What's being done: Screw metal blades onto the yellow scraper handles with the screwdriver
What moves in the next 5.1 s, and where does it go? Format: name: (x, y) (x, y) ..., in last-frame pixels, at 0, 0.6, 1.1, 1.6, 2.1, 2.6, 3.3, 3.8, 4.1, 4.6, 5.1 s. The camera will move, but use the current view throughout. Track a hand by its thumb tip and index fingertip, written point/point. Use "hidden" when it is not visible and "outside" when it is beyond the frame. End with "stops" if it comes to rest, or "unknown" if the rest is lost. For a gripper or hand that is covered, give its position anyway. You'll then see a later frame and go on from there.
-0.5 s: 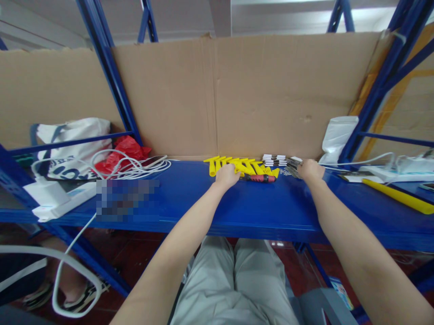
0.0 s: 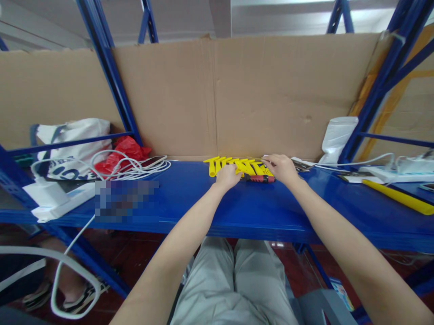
metal scraper blade: (267, 162) (250, 165) (251, 163) (253, 164) (255, 166) (258, 169) (266, 174) (255, 170) stops
left hand: (241, 172)/(237, 171) (242, 171)/(243, 161) (243, 170)/(248, 161) (245, 172)/(251, 164) (246, 174)/(255, 166) (247, 175)/(257, 167) (253, 177)/(262, 169) (247, 175)/(251, 168) stops
right hand: (263, 160)/(260, 161) (257, 171)/(250, 168) (257, 165)/(256, 169) (257, 170)/(263, 174) (254, 169)/(259, 173) (256, 170)/(259, 171) (258, 164)/(263, 168) (275, 170)/(276, 176) (265, 173)/(271, 180) (267, 176)/(269, 180) (278, 171)/(276, 175)

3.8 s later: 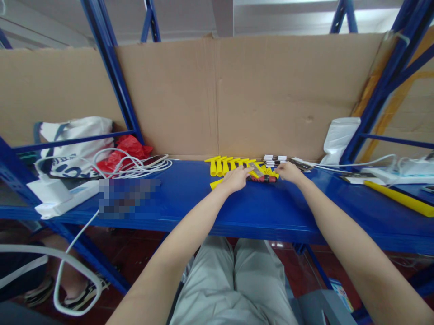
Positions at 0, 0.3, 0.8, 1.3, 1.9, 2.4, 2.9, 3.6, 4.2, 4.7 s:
yellow clamp plate: (275, 174) (275, 174) (275, 174) (275, 174) (276, 173) (277, 172) (280, 174) (281, 165) (272, 163) (260, 167)
right hand: (276, 170)/(277, 176) (266, 173)/(272, 180) (268, 176)/(270, 180) (279, 171)/(277, 175) (280, 177)/(277, 175) (279, 177)/(271, 176) (281, 176)/(280, 174) (282, 164)/(284, 166) (272, 162)/(269, 161) (257, 163)/(260, 166)

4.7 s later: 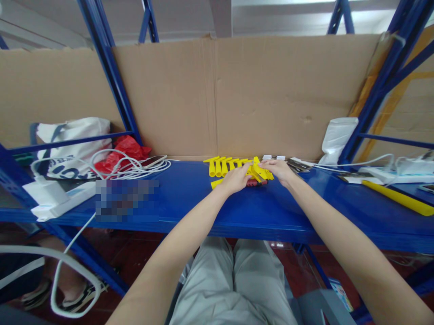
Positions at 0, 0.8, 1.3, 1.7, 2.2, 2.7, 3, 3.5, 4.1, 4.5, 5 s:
yellow clamp plate: (258, 167) (257, 169) (256, 170) (255, 170) (255, 170) (256, 170) (256, 170) (257, 172) (261, 178) stops
left hand: (250, 176)/(251, 164) (249, 175)/(252, 171) (248, 175)/(252, 169) (247, 175)/(252, 170) (248, 175)/(252, 170) (248, 175)/(252, 171) (248, 175)/(253, 171) (249, 176)/(254, 174) (253, 180)/(258, 178) stops
right hand: (255, 163)/(258, 166) (258, 164)/(261, 164) (293, 171)/(289, 170) (292, 175)/(284, 174) (289, 176)/(281, 175) (287, 176)/(279, 175) (282, 176)/(279, 177) (274, 171)/(273, 173) (259, 168)/(261, 170) (259, 168)/(261, 168) (259, 165)/(263, 161)

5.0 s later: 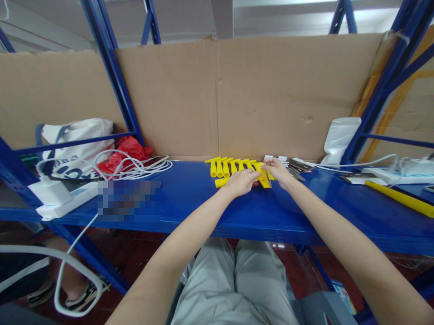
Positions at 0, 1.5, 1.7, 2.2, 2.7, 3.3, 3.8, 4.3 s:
yellow scraper handle: (239, 181) (230, 177) (230, 177) (229, 177) (230, 177) (230, 177) (234, 183) (234, 185)
yellow clamp plate: (264, 178) (252, 165) (251, 165) (251, 165) (251, 165) (251, 166) (248, 162) (246, 163)
left hand: (254, 179)/(259, 177) (244, 172)/(248, 162) stops
right hand: (261, 166)/(264, 162) (287, 164)/(283, 165) (291, 174)/(288, 177) (287, 176)/(285, 178) (287, 175)/(284, 178) (288, 176)/(285, 178) (263, 166)/(266, 164) (253, 170)/(259, 167)

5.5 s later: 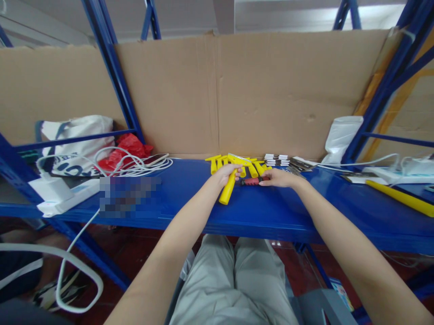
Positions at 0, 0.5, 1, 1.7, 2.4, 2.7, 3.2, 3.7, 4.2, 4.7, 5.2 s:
red and black screwdriver: (252, 181) (259, 169) (275, 155) (275, 154) (275, 154) (275, 155) (276, 153) (272, 153) (270, 156) stops
right hand: (259, 185)/(265, 186) (269, 162)/(272, 164) (293, 139)/(298, 149) (295, 138)/(297, 148) (294, 140)/(295, 146) (295, 139)/(296, 147) (296, 138)/(297, 147) (288, 141)/(290, 140) (286, 142)/(290, 143) (289, 140)/(289, 145) (283, 144)/(288, 144)

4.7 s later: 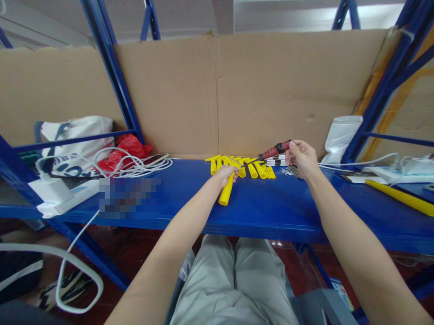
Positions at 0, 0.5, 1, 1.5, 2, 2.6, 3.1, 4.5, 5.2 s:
right hand: (288, 140)/(289, 145) (282, 144)/(287, 144) stops

